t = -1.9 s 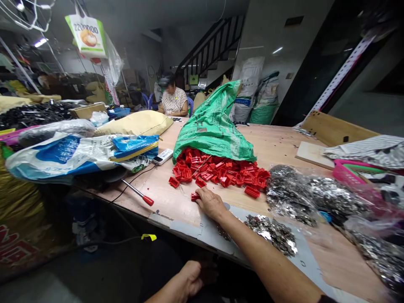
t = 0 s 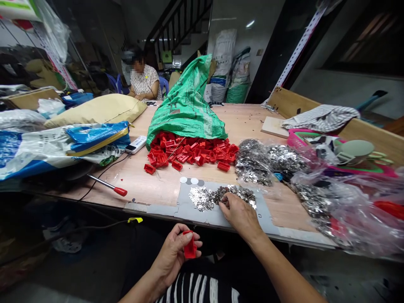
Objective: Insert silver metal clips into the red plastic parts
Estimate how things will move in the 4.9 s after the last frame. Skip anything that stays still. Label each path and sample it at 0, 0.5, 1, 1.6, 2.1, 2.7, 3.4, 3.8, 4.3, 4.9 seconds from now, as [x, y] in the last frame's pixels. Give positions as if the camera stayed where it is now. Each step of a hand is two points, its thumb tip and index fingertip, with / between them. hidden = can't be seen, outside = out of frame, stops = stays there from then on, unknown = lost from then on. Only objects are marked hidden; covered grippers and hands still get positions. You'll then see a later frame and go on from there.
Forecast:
red plastic part: [189, 246] [189, 245] [190, 245] [191, 246] [197, 226] [203, 218] [209, 211] [210, 211] [209, 212] hidden
left hand: [192, 233]/[188, 233] [192, 232]/[188, 233] [193, 232]/[194, 227] [195, 234]/[196, 230] [208, 224]/[208, 227] [211, 213]/[212, 211] [211, 212]/[211, 211] [210, 211]/[210, 211] [211, 212]/[212, 210] [217, 212]/[218, 211]
right hand: [224, 202]/[224, 202] [228, 213]/[225, 212] [226, 215]/[224, 215] [230, 209]/[225, 204] [228, 209]/[225, 210] [228, 210]/[224, 208] [223, 212]/[222, 212] [225, 213]/[224, 214] stops

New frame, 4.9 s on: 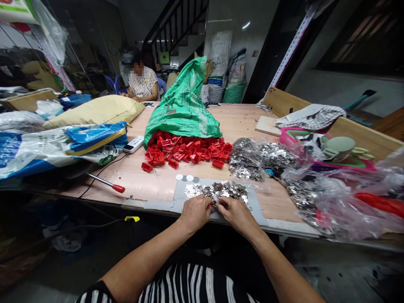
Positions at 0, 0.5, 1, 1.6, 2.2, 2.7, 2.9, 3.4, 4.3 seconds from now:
left hand: [211, 206]/[212, 205] [212, 204]/[214, 204] [209, 202]/[211, 204] [204, 207]/[208, 207] [212, 198]/[211, 205] [211, 200]/[213, 206] [211, 200]/[214, 205] [213, 200]/[212, 206] [217, 207]/[219, 199]
right hand: [220, 204]/[219, 209] [218, 200]/[216, 205] [221, 196]/[221, 200] [220, 197]/[220, 201] [215, 199]/[216, 199] [216, 198]/[212, 199] [218, 198]/[213, 198] [219, 199]/[216, 201] [218, 202]/[217, 204]

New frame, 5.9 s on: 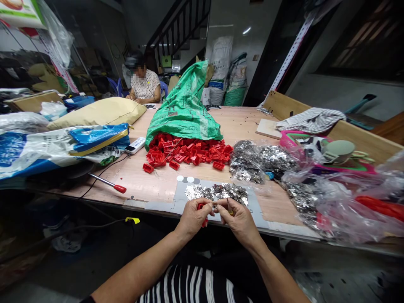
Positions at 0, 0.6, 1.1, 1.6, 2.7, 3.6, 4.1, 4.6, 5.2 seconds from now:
red plastic part: [203, 215] [203, 216] [202, 214] [203, 215] [200, 213] [200, 215] [200, 214] [205, 213] [204, 207]
left hand: [213, 204]/[215, 210] [213, 204]/[215, 209] [217, 202]/[211, 209] [215, 202]/[210, 210] [211, 200]/[205, 207] [209, 200]/[204, 209] [202, 194]/[209, 204] [208, 204]/[210, 199] [211, 214]/[204, 201]

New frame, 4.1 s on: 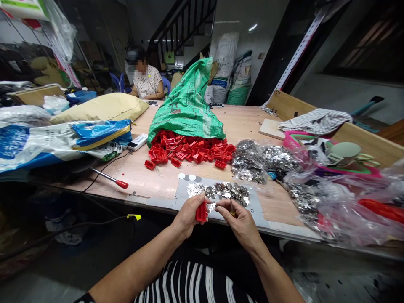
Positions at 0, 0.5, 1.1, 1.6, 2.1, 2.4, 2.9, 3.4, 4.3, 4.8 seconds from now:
red plastic part: [201, 211] [207, 211] [206, 205] [207, 206] [209, 210] [207, 210] [203, 208] [203, 210] [211, 235] [209, 234]
small yellow-handled screwdriver: [232, 208] [236, 208] [237, 211] [232, 213] [225, 213] [221, 212] [220, 212] [221, 214] [224, 222] hidden
silver metal clip: [213, 207] [217, 207] [219, 208] [216, 209] [214, 209] hidden hidden hidden [209, 224] [268, 217]
left hand: [205, 192]/[211, 202] [210, 202]/[212, 197] [213, 212]/[206, 199] [214, 215]/[211, 201] [215, 218]/[213, 205] [214, 219]/[212, 205] [211, 215]/[206, 201] [209, 215]/[206, 203] [209, 222]/[206, 229] unknown
right hand: [217, 206]/[217, 206] [221, 205]/[221, 205] [222, 207]/[223, 209] [220, 212]/[220, 214] [217, 212]/[215, 214] [219, 215]/[218, 220] [214, 210]/[211, 213] [216, 213]/[214, 216] [214, 225]/[214, 226] [279, 221]/[275, 222]

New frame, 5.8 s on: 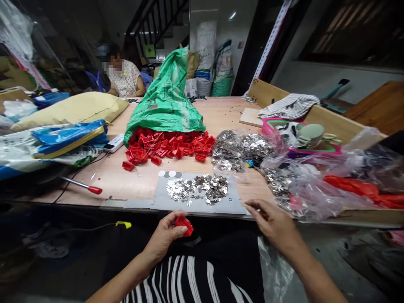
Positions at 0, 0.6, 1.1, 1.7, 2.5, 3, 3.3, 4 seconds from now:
red plastic part: [184, 226] [175, 221] [171, 213] [173, 215] [176, 219] [178, 224] [175, 221] [170, 220]
silver metal clip: hidden [190, 204] [192, 201] [181, 215] hidden hidden hidden hidden
left hand: [187, 227]/[186, 215] [180, 225]/[174, 213] [176, 218]/[171, 208] [177, 220]/[177, 206] [181, 224]/[178, 211] [185, 230]/[182, 216] [179, 230]/[176, 216] [172, 227]/[167, 214]
right hand: [249, 206]/[246, 205] [193, 204]/[192, 204] [194, 204]/[195, 205] [185, 214]/[182, 217] [182, 215]/[188, 215] [182, 220]/[186, 217] [181, 221]/[183, 216] [176, 221]/[179, 215]

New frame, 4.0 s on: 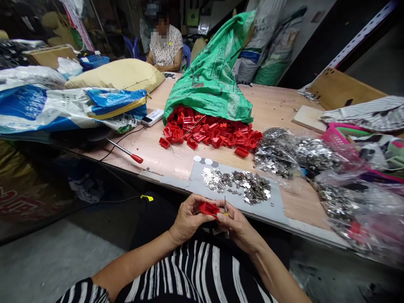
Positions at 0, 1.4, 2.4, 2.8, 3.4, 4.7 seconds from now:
red plastic part: [210, 210] [202, 202] [205, 198] [207, 201] [202, 191] [203, 193]
small yellow-handled screwdriver: [226, 210] hidden hidden hidden [215, 199] hidden
left hand: [215, 218]/[208, 203] [210, 207]/[206, 195] [208, 201]/[206, 186] [209, 204]/[208, 189] [208, 199]/[209, 187] [208, 200]/[211, 189]
right hand: [218, 212]/[216, 207] [222, 186]/[221, 188] [218, 204]/[210, 206] [218, 210]/[211, 207] [219, 202]/[213, 197] [214, 200]/[209, 199]

